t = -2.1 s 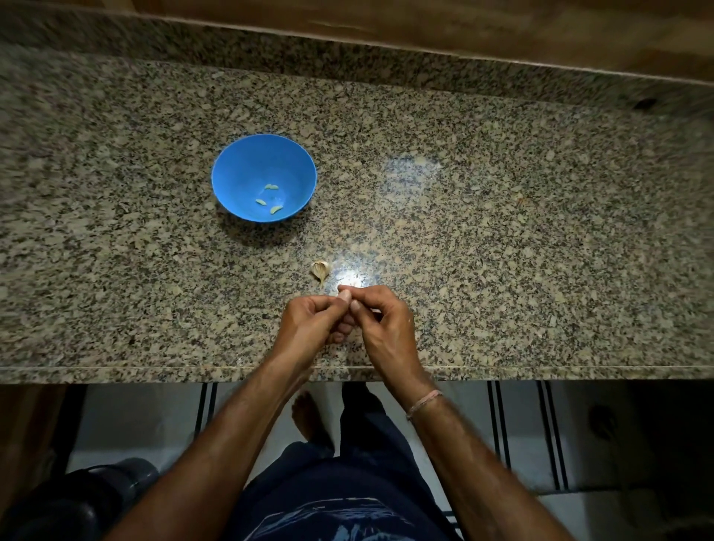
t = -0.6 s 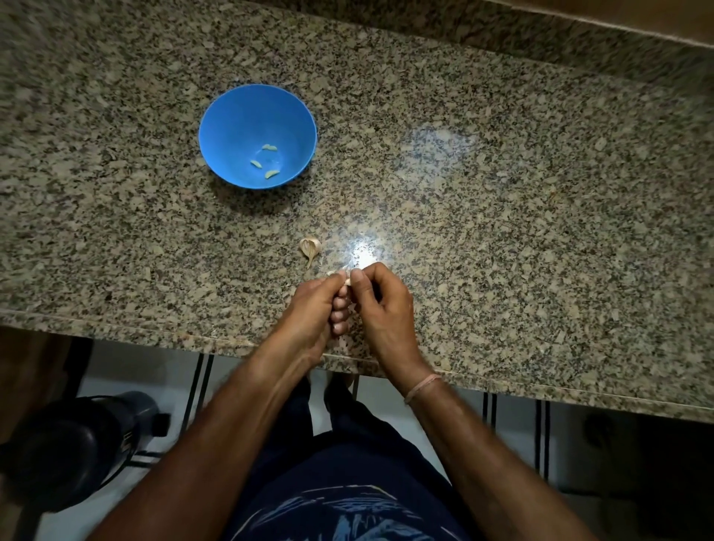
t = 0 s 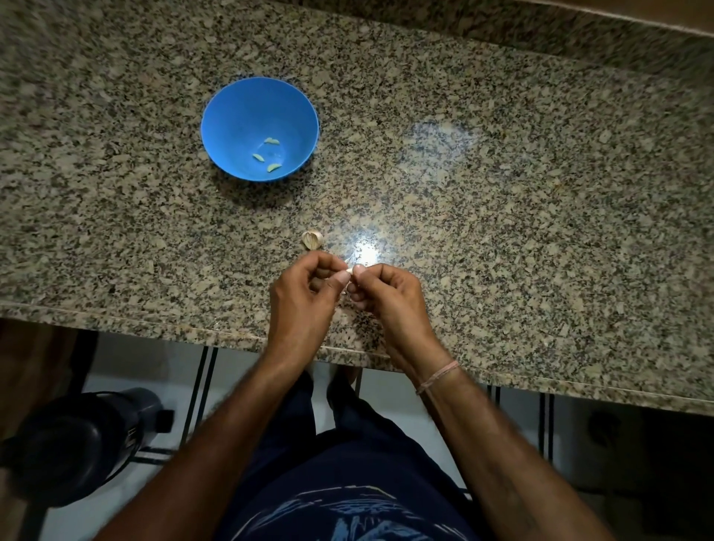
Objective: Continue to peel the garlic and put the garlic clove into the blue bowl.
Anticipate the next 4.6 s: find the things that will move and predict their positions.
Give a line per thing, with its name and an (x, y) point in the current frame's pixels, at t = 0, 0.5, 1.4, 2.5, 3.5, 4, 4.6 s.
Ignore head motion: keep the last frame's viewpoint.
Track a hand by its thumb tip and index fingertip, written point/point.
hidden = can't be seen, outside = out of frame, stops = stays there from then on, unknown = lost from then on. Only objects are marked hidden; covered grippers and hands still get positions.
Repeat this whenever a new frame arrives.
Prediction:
left hand: (344, 269)/(342, 267) (339, 275)/(339, 273) (347, 282)/(347, 284) (346, 275)/(345, 282) (353, 278)/(351, 274) (345, 274)/(350, 270) (356, 282)/(359, 279)
right hand: (358, 272)/(353, 282) (358, 273)/(357, 278) (362, 272)/(362, 280) (364, 275)/(360, 275) (367, 277)/(362, 274) stops

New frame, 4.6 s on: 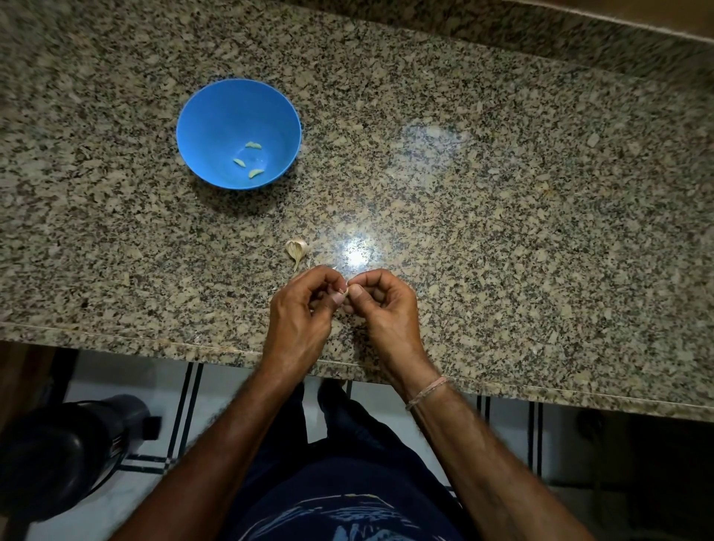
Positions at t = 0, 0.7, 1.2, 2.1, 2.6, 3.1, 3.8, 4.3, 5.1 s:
left hand: (341, 294)/(344, 291) (328, 285)/(337, 285) (339, 281)/(338, 280) (332, 277)/(333, 277) (341, 285)/(338, 276) (346, 294)/(346, 287) (343, 291)/(343, 286) (343, 286)/(340, 291) (338, 276)/(335, 284)

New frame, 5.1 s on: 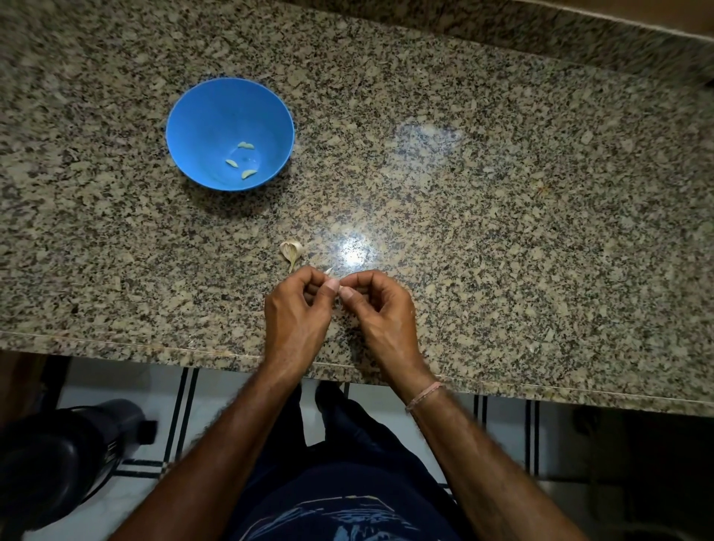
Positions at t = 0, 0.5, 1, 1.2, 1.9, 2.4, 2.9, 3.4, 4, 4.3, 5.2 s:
small garlic clove: (338, 289) (341, 284) (341, 291) (336, 296) (340, 295) (341, 293) (342, 288) (349, 287) (312, 283) (241, 267) (248, 264)
left hand: (334, 277)/(331, 285) (340, 286)/(340, 278) (337, 290)/(334, 288) (328, 293)/(333, 294) (319, 289)/(318, 301) (340, 290)/(337, 291) (332, 286)/(324, 284) (322, 286)/(321, 278) (315, 284)/(309, 280) (253, 290)/(238, 267) (321, 292)/(313, 271)
right hand: (345, 290)/(345, 286) (352, 283)/(346, 285) (347, 288)/(345, 290) (343, 290)/(342, 293) (348, 293)/(344, 294) (347, 289)/(346, 294) (353, 283)/(351, 286) (359, 282)/(356, 286) (341, 288)/(337, 283) (362, 344)/(367, 314) (357, 300)/(354, 267)

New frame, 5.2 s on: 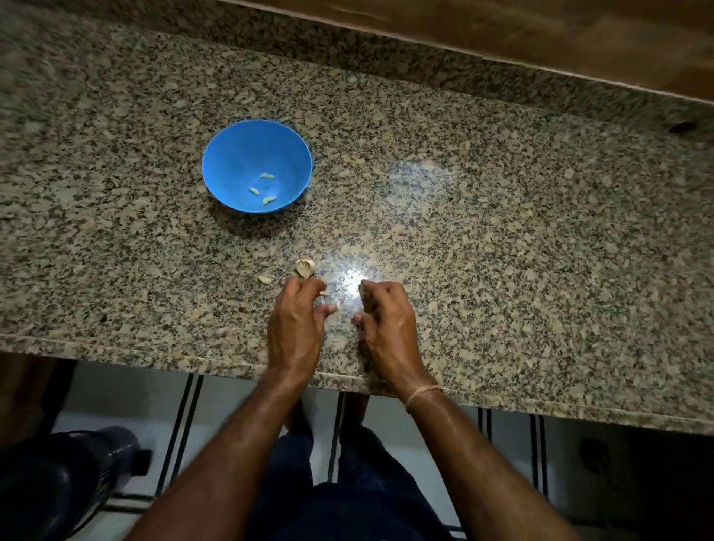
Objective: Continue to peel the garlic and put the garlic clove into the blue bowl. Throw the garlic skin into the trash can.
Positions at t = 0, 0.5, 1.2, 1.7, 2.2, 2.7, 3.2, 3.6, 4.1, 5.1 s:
garlic skin scraps: (341, 307) (310, 315) (287, 344) outside outside hidden hidden hidden hidden hidden
left hand: (332, 306)/(325, 287) (297, 314)/(304, 315) (292, 329)/(292, 335) outside outside outside (15, 525)/(11, 530) (6, 519)/(6, 520) outside/(17, 525) (83, 454)/(63, 419)
right hand: (366, 314)/(363, 283) (330, 311)/(325, 297) (324, 322)/(325, 331) (33, 520)/(10, 528) outside outside (34, 503)/(36, 501) (25, 500)/(23, 508) outside (90, 454)/(110, 415)

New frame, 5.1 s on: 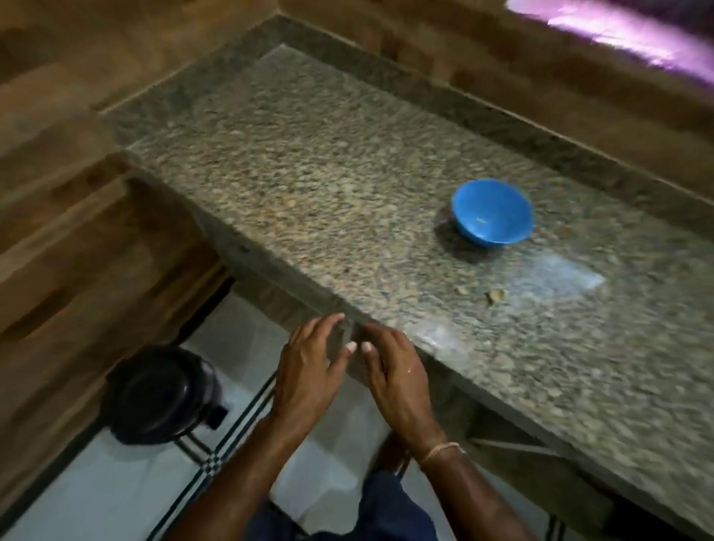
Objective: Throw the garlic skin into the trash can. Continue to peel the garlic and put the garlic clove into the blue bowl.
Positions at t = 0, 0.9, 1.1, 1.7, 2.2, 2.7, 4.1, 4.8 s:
small garlic clove: (462, 290) (490, 244) (497, 234) (491, 225) stops
partial garlic bulb: (495, 296) (495, 296) (495, 296) (499, 295) (525, 298) hidden (486, 294) (486, 294)
left hand: (350, 342)/(341, 315) (467, 287)/(476, 289) (502, 232)/(500, 232) (497, 294)/(508, 283) (527, 289)/(525, 289) (532, 303)/(529, 297) (499, 318)/(505, 319) (482, 330)/(484, 316)
right hand: (365, 341)/(364, 328) (506, 329)/(516, 296) (509, 326)/(519, 293) (509, 314)/(519, 293) (538, 294)/(541, 288) (537, 304)/(542, 307) (509, 324)/(503, 326) (498, 328)/(507, 332)

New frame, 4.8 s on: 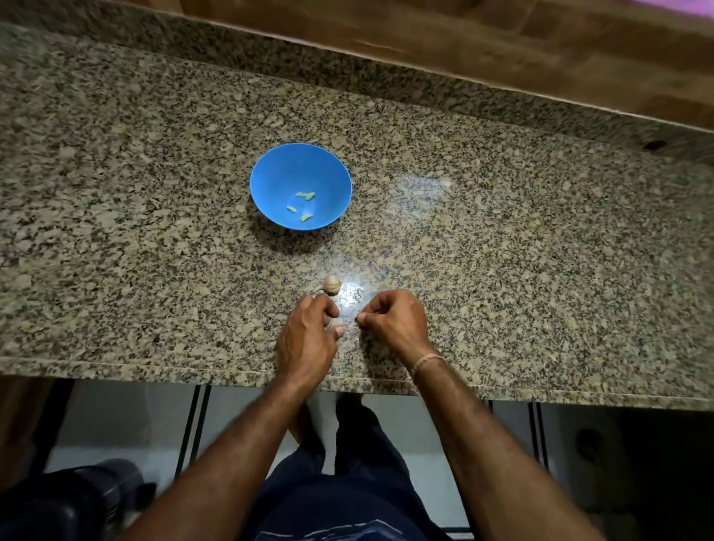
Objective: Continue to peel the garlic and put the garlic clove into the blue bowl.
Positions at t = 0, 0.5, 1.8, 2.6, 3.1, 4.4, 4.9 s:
small garlic clove: (357, 321) (357, 320) (364, 315) (358, 313) (360, 305) (364, 302) (372, 312)
left hand: (341, 328)/(336, 316) (340, 328)/(335, 317) (360, 310)/(364, 327) (354, 304)/(353, 309) (357, 306)/(358, 306) (361, 304)/(366, 307) (369, 310)/(373, 315)
right hand: (356, 318)/(365, 320) (356, 316)/(365, 319) (367, 303)/(370, 328) (361, 312)/(363, 314) (366, 307)/(369, 307) (367, 303)/(370, 302) (376, 314)/(379, 311)

